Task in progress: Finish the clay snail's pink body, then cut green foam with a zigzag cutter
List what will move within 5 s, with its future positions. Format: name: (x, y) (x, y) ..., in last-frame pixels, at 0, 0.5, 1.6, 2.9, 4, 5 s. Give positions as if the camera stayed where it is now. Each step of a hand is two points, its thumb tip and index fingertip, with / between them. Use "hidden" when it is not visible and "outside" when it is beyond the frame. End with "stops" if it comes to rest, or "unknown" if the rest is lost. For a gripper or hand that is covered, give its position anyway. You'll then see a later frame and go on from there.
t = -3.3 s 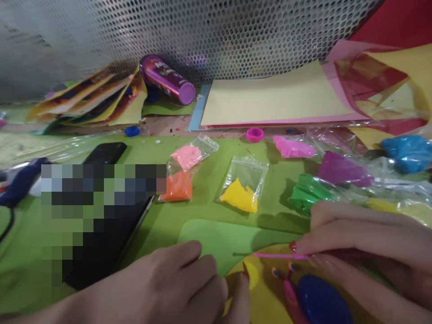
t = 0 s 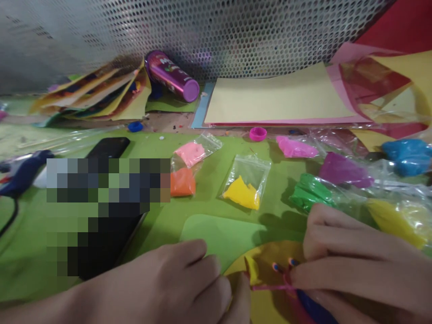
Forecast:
left hand: (215, 294)/(234, 282) (226, 300)/(239, 285) (226, 295)/(238, 280) (228, 292)/(240, 278) (225, 293)/(238, 279) (229, 296)/(239, 286)
right hand: (305, 278)/(286, 295) (308, 276)/(285, 295) (308, 274)/(291, 295) (309, 270)/(288, 288) (305, 271)/(293, 289) unknown

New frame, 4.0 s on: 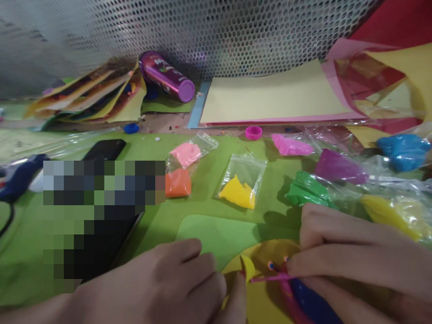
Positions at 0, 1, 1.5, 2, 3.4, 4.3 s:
pink plastic sculpting tool: (275, 278) hidden hidden hidden (281, 267) (283, 266)
left hand: (222, 293)/(235, 278) (226, 296)/(236, 285) (225, 291)/(233, 280) (227, 296)/(238, 283) (225, 297)/(233, 282) (225, 291)/(226, 287)

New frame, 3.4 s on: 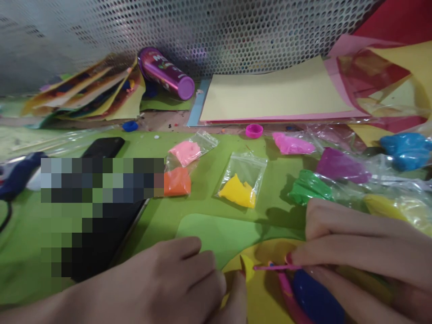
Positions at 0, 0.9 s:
right hand: (282, 283)/(293, 276) (290, 272)/(293, 271)

